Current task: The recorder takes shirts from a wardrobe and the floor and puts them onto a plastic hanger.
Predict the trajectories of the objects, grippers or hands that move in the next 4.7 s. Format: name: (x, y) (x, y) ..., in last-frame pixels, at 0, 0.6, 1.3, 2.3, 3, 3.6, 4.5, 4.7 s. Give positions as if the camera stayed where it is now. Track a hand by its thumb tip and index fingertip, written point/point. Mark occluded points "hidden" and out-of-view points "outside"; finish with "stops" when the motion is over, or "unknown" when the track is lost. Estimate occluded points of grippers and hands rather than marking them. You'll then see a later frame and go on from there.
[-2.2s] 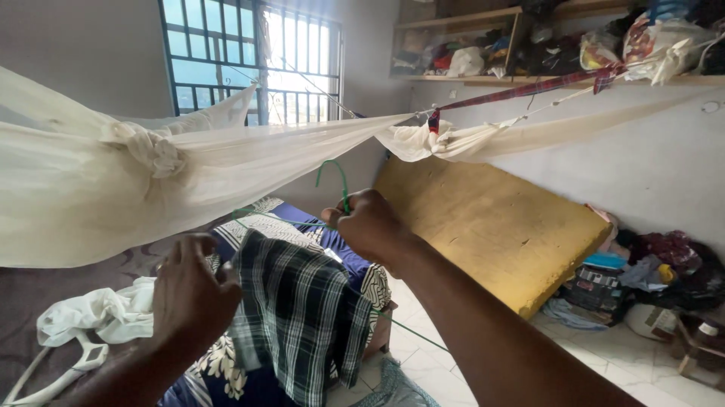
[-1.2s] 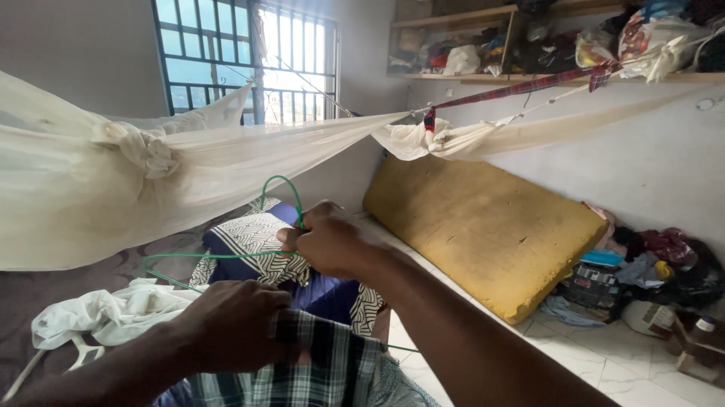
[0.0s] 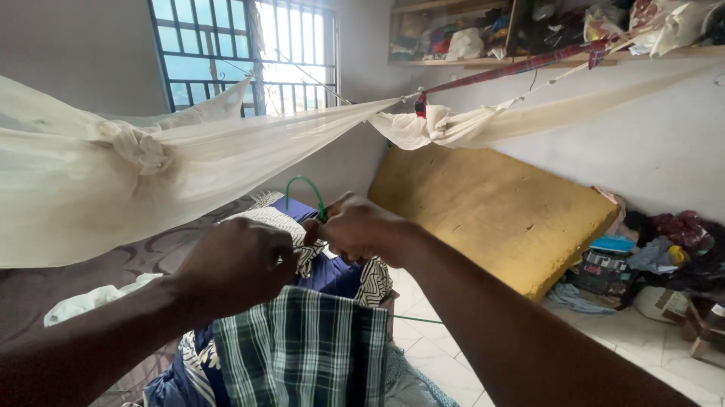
green wire hanger: (317, 246) (355, 274) (389, 301) (428, 320) (506, 360) (516, 387) outside outside
dark green plaid garment: (304, 348) (352, 365) (386, 375) (427, 392) (499, 398) outside outside outside
left hand: (295, 273)/(292, 269) (339, 273)/(323, 283) (387, 308)/(368, 312) (412, 324)/(411, 330) (456, 365)/(448, 345) outside outside outside
right hand: (304, 222)/(319, 245) (351, 259)/(374, 279) (387, 285)/(401, 307) (423, 312)/(428, 332) (498, 351)/(502, 365) (521, 391)/(519, 396) outside outside

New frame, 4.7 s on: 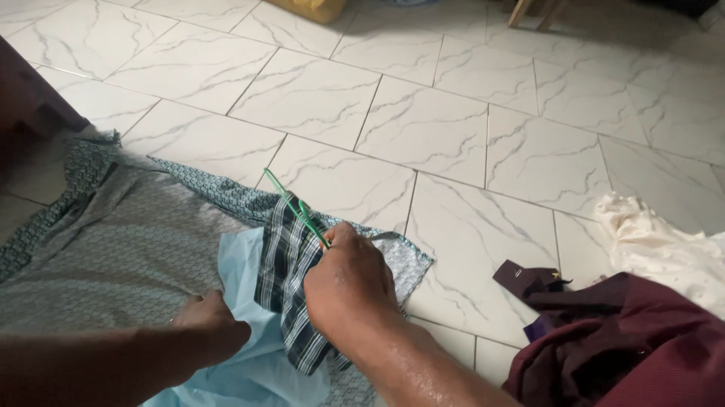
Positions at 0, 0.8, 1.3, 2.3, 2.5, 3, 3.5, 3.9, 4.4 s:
green wire hanger: (314, 228) (315, 278) (191, 220) hidden hidden hidden hidden hidden hidden
dark green plaid garment: (289, 283) (285, 338) (129, 232) hidden hidden hidden hidden hidden hidden
light blue shirt with plaid collar: (249, 345) outside outside hidden hidden hidden hidden hidden hidden
left hand: (237, 326)/(232, 331) (216, 351)/(216, 351) outside unknown
right hand: (335, 264)/(334, 244) (326, 313)/(335, 282) (198, 312)/(246, 256) unknown

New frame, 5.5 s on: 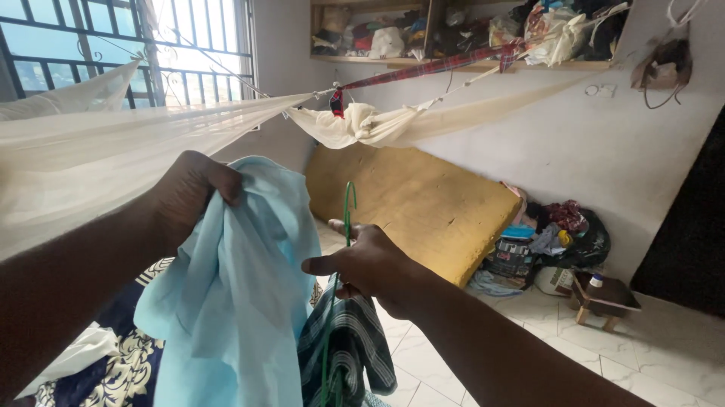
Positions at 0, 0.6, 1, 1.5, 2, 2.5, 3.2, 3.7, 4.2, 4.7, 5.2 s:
green wire hanger: (339, 277) (341, 271) (354, 250) (373, 248) (361, 261) (357, 266) (379, 281) (373, 279) (346, 283) (360, 280) (381, 271)
dark green plaid garment: (346, 345) (354, 339) (363, 326) (386, 315) (363, 345) (361, 342) (373, 355) (364, 347) (347, 351) (375, 336) (378, 342)
light blue shirt with plaid collar: (232, 294) (263, 311) (277, 324) (309, 313) (293, 307) (290, 314) (294, 320) (274, 323) (257, 315) (293, 307) (302, 310)
left hand: (227, 197)/(259, 193) (260, 242)/(266, 239) (281, 263)/(264, 281) (282, 282)/(307, 298) (283, 205)/(302, 213) (301, 247)/(322, 225) (288, 232)/(302, 232) (275, 199)/(278, 215) (292, 192)/(292, 210) (259, 234)/(286, 216) (249, 217)/(263, 222)
right hand: (306, 267)/(332, 229) (311, 231)/(318, 246) (317, 190)/(317, 207) (331, 185)/(329, 202) (326, 217)/(328, 237) (325, 235)/(319, 243) (348, 230)/(338, 245) (328, 238)/(330, 247) (297, 251)/(312, 257) (322, 229)/(315, 250) (319, 216)/(316, 243)

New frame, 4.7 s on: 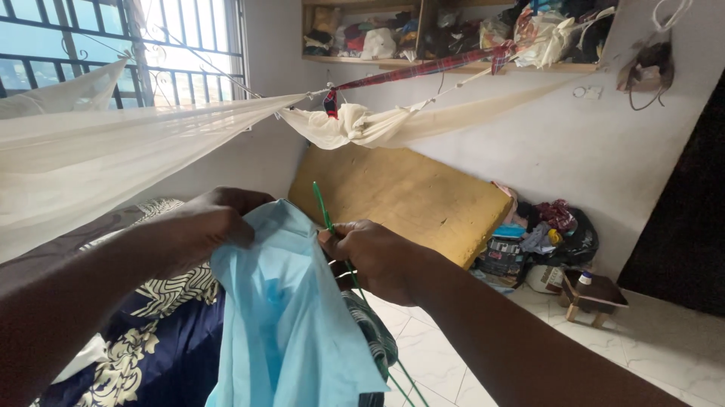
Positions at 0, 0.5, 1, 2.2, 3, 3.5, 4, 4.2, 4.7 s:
green wire hanger: (357, 283) (377, 274) (376, 267) (330, 260) (333, 254) (364, 278) (391, 275) (391, 269) (378, 269)
dark green plaid garment: (372, 339) (375, 345) (379, 353) (365, 341) (366, 342) (355, 342) (366, 344) (363, 345) (352, 355)
light blue shirt with plaid collar: (289, 311) (298, 314) (279, 314) (289, 321) (290, 321) (243, 315) (237, 310) (230, 311) (200, 315)
left hand: (254, 238)/(281, 220) (244, 221)/(258, 226) (264, 237)/(284, 221) (318, 256)/(325, 218) (303, 266)/(298, 260) (270, 207)/(264, 227) (233, 241)/(246, 230) (223, 240)/(241, 224) (188, 247)/(227, 227)
right hand: (318, 233)/(310, 253) (315, 219)/(312, 247) (316, 234)/(317, 249) (337, 230)/(324, 220) (341, 221)/(329, 212) (352, 247)/(331, 242) (367, 265)/(354, 248) (372, 262)/(354, 247) (368, 255)/(347, 258)

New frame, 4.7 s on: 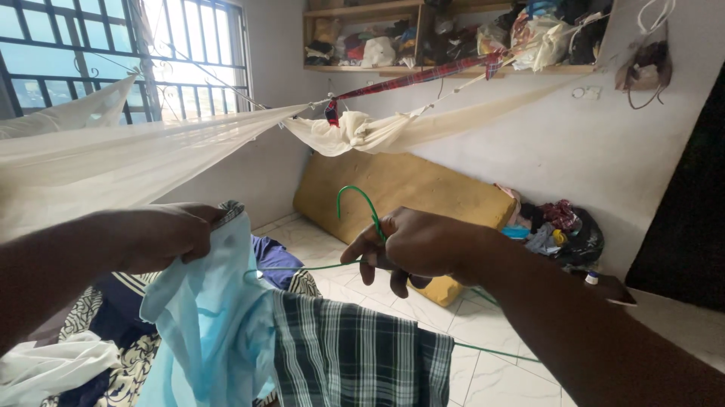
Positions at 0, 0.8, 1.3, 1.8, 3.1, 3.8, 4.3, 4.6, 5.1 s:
green wire hanger: (379, 269) (337, 272) (329, 278) (339, 273) (343, 257) (324, 272) (310, 283) (301, 257) (275, 239)
dark green plaid garment: (357, 350) (323, 358) (308, 363) (333, 364) (319, 346) (305, 366) (271, 378) (270, 369) (240, 350)
light blue shirt with plaid collar: (213, 317) (228, 323) (235, 322) (252, 323) (277, 301) (257, 330) (250, 332) (255, 312) (234, 311)
left hand: (201, 252)/(236, 234) (235, 278)/(283, 259) (256, 274)/(286, 268) (272, 289)/(272, 268) (246, 291)/(270, 264) (277, 269)/(286, 266) (270, 288)/(272, 285) (261, 259)/(254, 260) (238, 235)/(232, 238)
right hand: (369, 255)/(350, 260) (329, 273)/(311, 271) (319, 280)/(321, 274) (324, 261)/(341, 264) (335, 236)/(332, 233) (298, 243)/(299, 256) (295, 272)/(292, 269) (292, 271)/(303, 259) (336, 249)/(338, 240)

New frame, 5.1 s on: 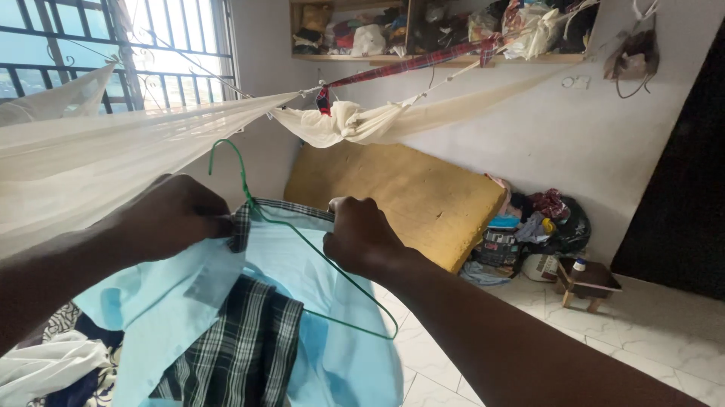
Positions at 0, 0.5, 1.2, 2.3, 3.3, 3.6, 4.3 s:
green wire hanger: (272, 232) (251, 228) (231, 220) (210, 210) (237, 237) (248, 250) (264, 249)
dark green plaid garment: (240, 345) (236, 340) (248, 339) (239, 337) (252, 353) (265, 360) (292, 366)
light blue shirt with plaid collar: (232, 305) (224, 301) (209, 312) (228, 303) (241, 323) (257, 334) (273, 343)
left hand: (233, 228)/(227, 231) (208, 226)/(211, 228) (192, 232)/(190, 243) (195, 221)/(199, 230) (212, 251)/(219, 258) (222, 264)/(232, 262) (276, 277)/(277, 251)
right hand: (335, 240)/(336, 231) (347, 230)/(346, 221) (306, 260)/(311, 263) (342, 235)/(354, 213) (264, 234)/(272, 209) (227, 228)/(241, 226) (237, 220)/(257, 229)

